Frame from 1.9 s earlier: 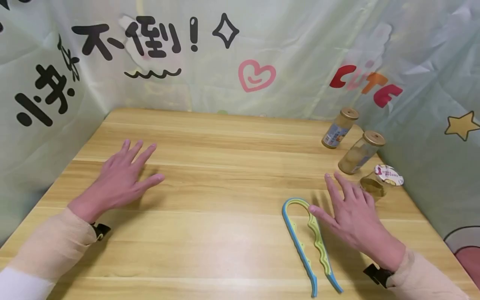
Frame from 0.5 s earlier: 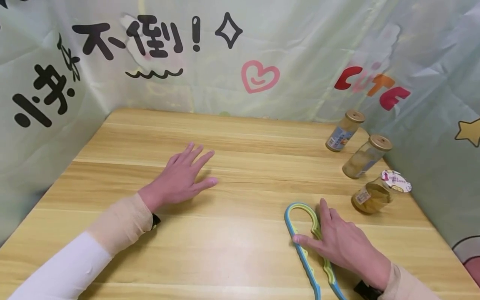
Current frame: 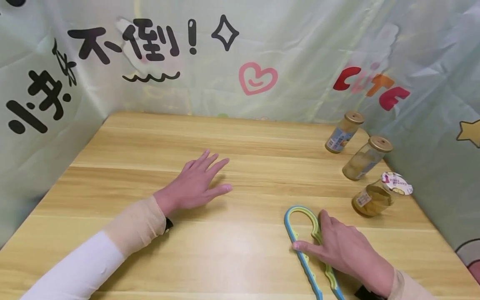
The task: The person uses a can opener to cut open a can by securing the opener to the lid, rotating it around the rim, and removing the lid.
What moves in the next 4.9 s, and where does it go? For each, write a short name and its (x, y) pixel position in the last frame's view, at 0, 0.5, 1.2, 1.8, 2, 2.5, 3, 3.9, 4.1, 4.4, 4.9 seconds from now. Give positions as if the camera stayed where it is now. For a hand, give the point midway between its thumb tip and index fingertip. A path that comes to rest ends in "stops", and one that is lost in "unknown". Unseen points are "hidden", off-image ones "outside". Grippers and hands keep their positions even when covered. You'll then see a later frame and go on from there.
left hand: (232, 173) (258, 170) (287, 170) (315, 171) (330, 175) (360, 181) (376, 180) (396, 187) (397, 186) (397, 186) (401, 194)
right hand: (314, 232) (314, 233) (311, 234) (314, 238) (315, 240) (315, 239) (314, 239) (318, 249) (318, 249) (318, 250) (317, 258)

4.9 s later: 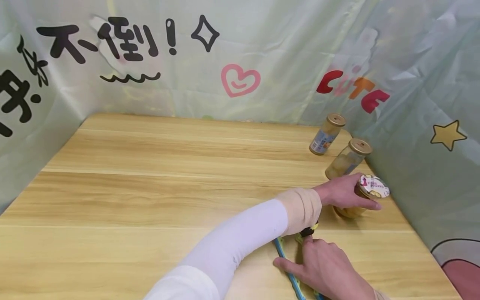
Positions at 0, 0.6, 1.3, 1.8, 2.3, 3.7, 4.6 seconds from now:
glass jar with white patterned lid: (361, 197) (357, 196) (341, 198) (319, 190) (299, 188) (243, 182) (210, 187)
left hand: (379, 197) (374, 197) (358, 198) (335, 191) (316, 187) (258, 182) (223, 188)
right hand: (296, 263) (297, 249) (295, 250) (296, 249) (295, 251) (294, 253) (291, 253)

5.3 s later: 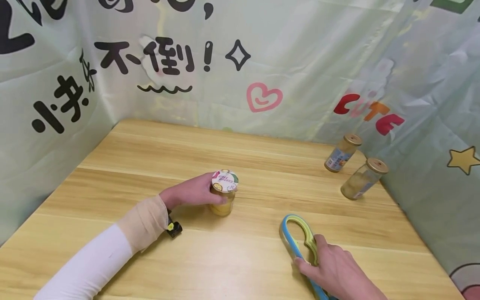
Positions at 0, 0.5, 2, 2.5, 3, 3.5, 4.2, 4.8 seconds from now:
blue and green jar opener: (307, 256) (311, 249) (294, 208) (293, 193) (283, 191) (277, 190) (271, 191) (258, 183)
right hand: (309, 254) (311, 246) (293, 202) (294, 184) (283, 187) (275, 187) (271, 185) (257, 179)

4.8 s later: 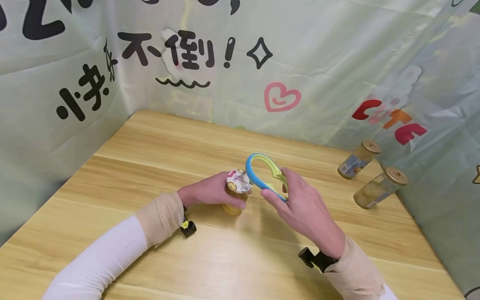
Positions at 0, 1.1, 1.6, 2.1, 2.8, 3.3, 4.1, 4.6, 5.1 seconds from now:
glass jar with white patterned lid: (236, 193) (235, 193) (234, 191) (233, 189) (231, 188) (230, 188) (230, 186) (230, 184) (227, 182)
blue and green jar opener: (276, 185) (257, 187) (253, 187) (251, 187) (249, 186) (248, 185) (248, 182) (248, 181) (246, 179)
left hand: (251, 199) (251, 194) (251, 191) (250, 191) (248, 188) (247, 187) (246, 184) (246, 182) (244, 180)
right hand: (275, 181) (258, 186) (256, 185) (254, 186) (252, 186) (250, 186) (249, 182) (248, 180) (247, 179)

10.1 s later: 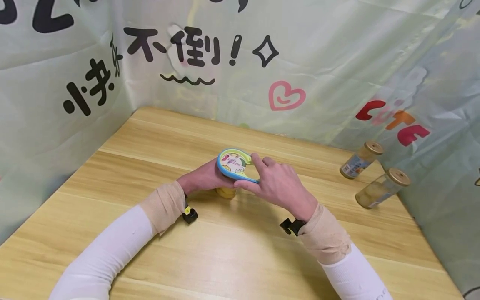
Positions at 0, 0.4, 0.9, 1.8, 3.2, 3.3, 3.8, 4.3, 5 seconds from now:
blue and green jar opener: (250, 170) (250, 169) (251, 168) (252, 167) (250, 165) (250, 164) (249, 162) (248, 161) (253, 160)

